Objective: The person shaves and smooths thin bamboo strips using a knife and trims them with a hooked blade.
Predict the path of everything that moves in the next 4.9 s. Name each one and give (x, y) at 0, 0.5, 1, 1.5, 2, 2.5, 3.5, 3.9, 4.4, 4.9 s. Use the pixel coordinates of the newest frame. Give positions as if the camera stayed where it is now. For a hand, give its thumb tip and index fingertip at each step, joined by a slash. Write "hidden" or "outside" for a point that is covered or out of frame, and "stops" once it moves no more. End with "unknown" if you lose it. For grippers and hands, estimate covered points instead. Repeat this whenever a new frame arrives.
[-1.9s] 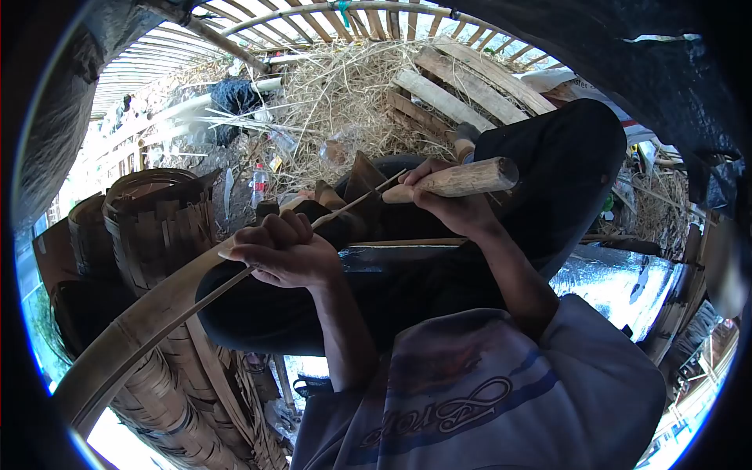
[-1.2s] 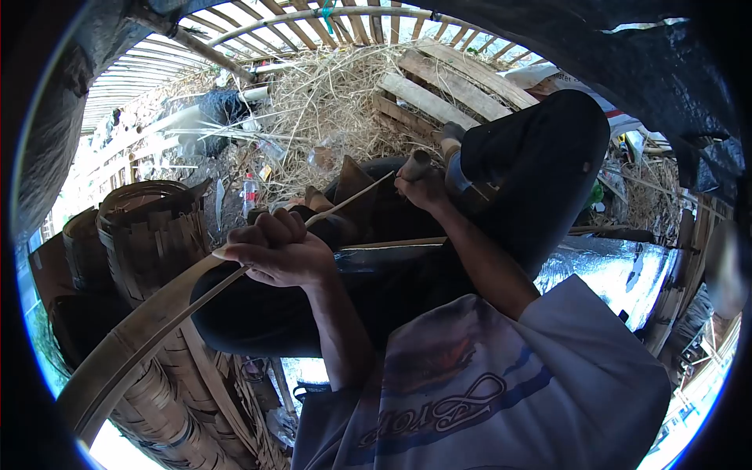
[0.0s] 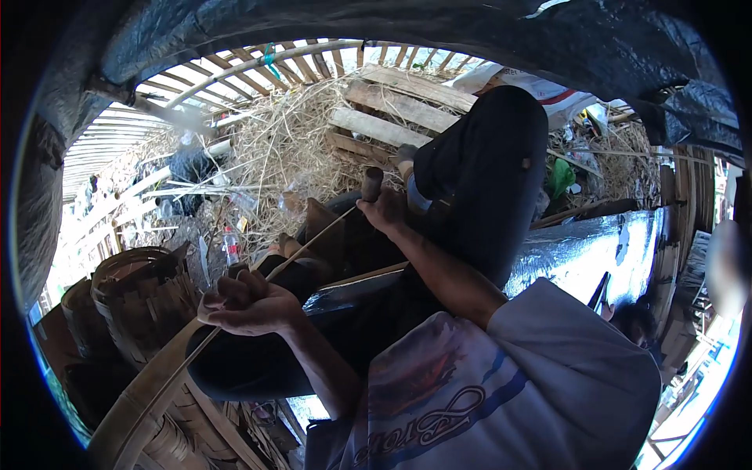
hooked knife with wooden handle: (371, 186) (355, 201) (353, 201) (352, 202) (361, 188) (364, 186) (367, 177) (362, 181) (351, 199) (339, 208)
long thin bamboo strip: (214, 334) (215, 323) (216, 325) (214, 322) (220, 307) (231, 300) (234, 300) (233, 299) (235, 303) (235, 291)
left hand: (201, 316)/(228, 299) (216, 331)/(237, 291) (217, 331)/(237, 288) (219, 325)/(243, 294) (215, 303)/(242, 289) (213, 276)/(248, 286) (218, 275)/(252, 288) (220, 274)/(254, 288) (219, 281)/(253, 286) (220, 267)/(251, 276)
right hand: (361, 203)/(370, 194) (350, 210)/(356, 197) (349, 211)/(355, 197) (349, 212)/(354, 199) (352, 204)/(362, 193) (352, 201)/(352, 201) (356, 190)/(358, 187) (345, 202)/(349, 193) (346, 217)/(352, 199) (333, 220)/(340, 204)

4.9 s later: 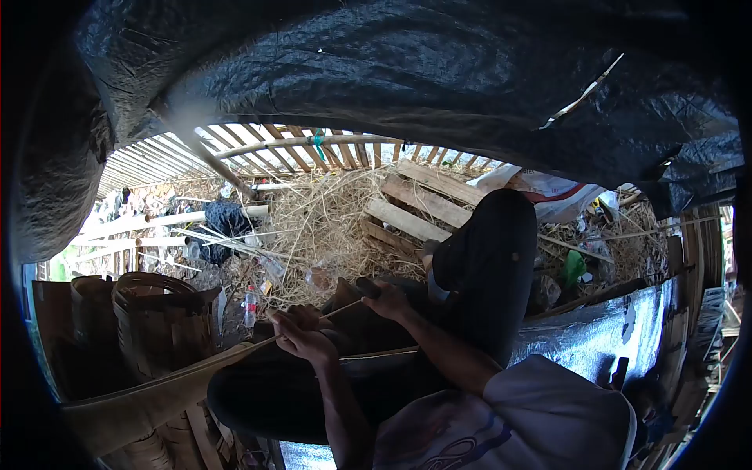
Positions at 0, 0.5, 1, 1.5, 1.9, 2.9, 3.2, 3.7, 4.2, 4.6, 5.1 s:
hooked knife with wooden handle: (369, 289) (375, 282) (374, 286) (380, 285) (381, 287) (389, 274) (392, 264) (385, 280) (382, 272) (387, 277) (379, 277)
long thin bamboo strip: (269, 341) (269, 340) (226, 332) (233, 322) (247, 331) (254, 339) (250, 340) (256, 340) stops
left hand: (271, 315)/(295, 329) (268, 316)/(293, 329) (261, 310)/(286, 320) (258, 310)/(287, 320) (259, 314)/(285, 324) (251, 318)/(278, 328) (245, 322)/(273, 330) (252, 321)/(280, 328) (247, 323)/(277, 331) (254, 323)/(281, 332) (251, 317)/(280, 327)
right hand: (363, 299)/(371, 286) (367, 295)/(373, 285) (350, 297)/(353, 291) (374, 299)/(376, 295) (369, 299)/(371, 292) (359, 296)/(361, 290) (366, 282)/(369, 275) (349, 303)/(353, 297) (350, 293)/(352, 290) (356, 299)/(358, 294) (357, 298)/(357, 296)

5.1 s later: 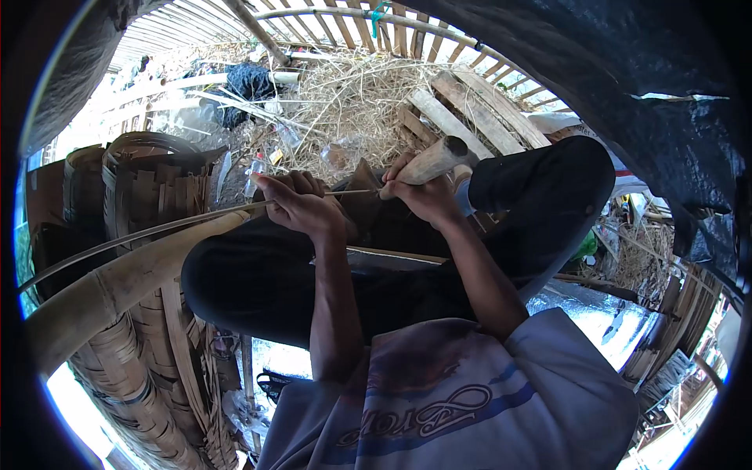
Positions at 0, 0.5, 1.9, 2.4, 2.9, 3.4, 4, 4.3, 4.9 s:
hooked knife with wooden handle: (424, 166) (436, 164) (432, 167) (418, 164) (446, 162) (421, 165) (433, 159) (425, 160) (408, 168)
left hand: (256, 178)/(289, 197) (252, 175)/(288, 195) (254, 174)/(289, 193) (265, 168)/(295, 191) (259, 172)/(292, 191) (263, 167)/(293, 192) stops

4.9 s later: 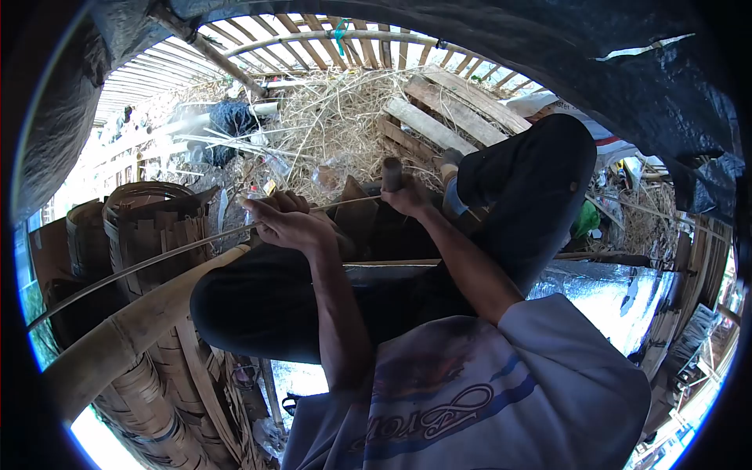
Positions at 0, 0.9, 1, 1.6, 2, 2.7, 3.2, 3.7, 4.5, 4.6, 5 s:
hooked knife with wooden handle: (391, 177) (416, 158) (413, 155) (406, 164) (403, 165) (426, 156) (445, 172) (439, 172) (432, 180) stops
long thin bamboo strip: (247, 227) (251, 216) (257, 206) (265, 198) (261, 192) (260, 193) (256, 195) (250, 200) (248, 215) stops
left hand: (247, 201)/(277, 219) (264, 201)/(290, 210) (275, 191)/(298, 205) (282, 185)/(309, 188) (283, 179)/(298, 169) (285, 176)/(291, 173) (282, 179)/(295, 176) (280, 182)/(292, 183) (273, 194)/(278, 192) stops
right hand: (383, 192)/(386, 188) (403, 174)/(411, 168) (400, 172)/(408, 168) (394, 176)/(398, 169) (391, 176)/(395, 167) (408, 158)/(412, 164) (446, 150)/(447, 158) (443, 151)/(444, 158) (440, 164)/(438, 170) stops

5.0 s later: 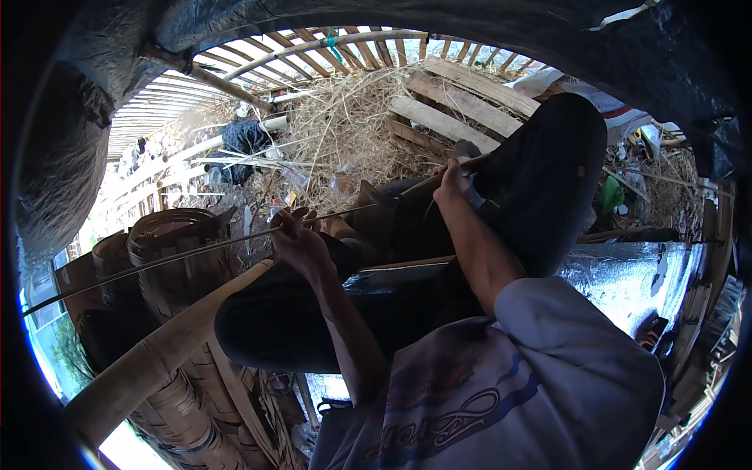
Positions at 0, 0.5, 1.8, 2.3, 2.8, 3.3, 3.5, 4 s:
hooked knife with wooden handle: (447, 177) (440, 176) (429, 166) (438, 150) (593, 88) (526, 127) (485, 155) (382, 122)
long thin bamboo strip: (263, 233) (264, 238) (281, 194) (284, 200) (285, 202) (337, 186) (354, 159) (318, 182)
left hand: (283, 212)/(288, 209) (282, 216)/(285, 212) (313, 187)/(315, 187) (309, 185)/(315, 181) (292, 190)/(287, 181) (310, 176)/(308, 161) (335, 166)/(346, 157) (316, 159)/(351, 146)
right hand: (449, 156)/(449, 165) (445, 158)/(446, 165) (428, 154)/(427, 156) (425, 139)/(430, 137) (603, 62)/(619, 37) (487, 143)/(483, 111) (443, 198)/(417, 119) (320, 180)/(324, 153)

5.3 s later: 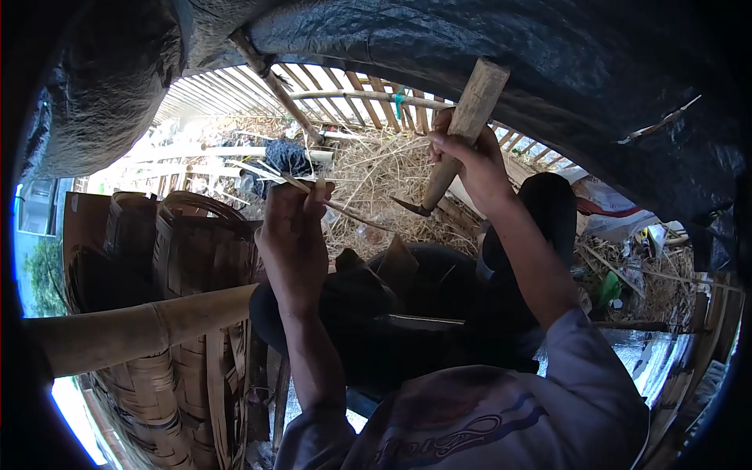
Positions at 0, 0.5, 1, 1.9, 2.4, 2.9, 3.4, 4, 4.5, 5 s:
hooked knife with wooden handle: (463, 133) (445, 159) (428, 170) (426, 159) (427, 155) (425, 155) (427, 161) (411, 185) (415, 188) (417, 193)
long thin bamboo strip: (329, 204) (327, 204) (327, 205) (345, 196) (344, 201) (345, 203) (343, 208) (325, 206) (333, 201) (344, 200)
left hand: (317, 191)/(316, 189) (308, 190)/(308, 196) (306, 192)/(306, 195) (318, 184)/(324, 186) (323, 187)/(324, 193) (326, 186)/(325, 198) (311, 187)/(322, 193) (293, 186)/(312, 196) (299, 179)/(316, 192) (313, 172)/(328, 189)
right hand: (436, 140)/(435, 124) (431, 154)/(434, 138) (408, 168)/(412, 162) (397, 166)/(403, 170) (402, 160)/(408, 164) (396, 162)/(405, 163) (401, 172)/(404, 171) (394, 194)/(394, 187) (398, 195)/(398, 190) (401, 196)/(403, 192)

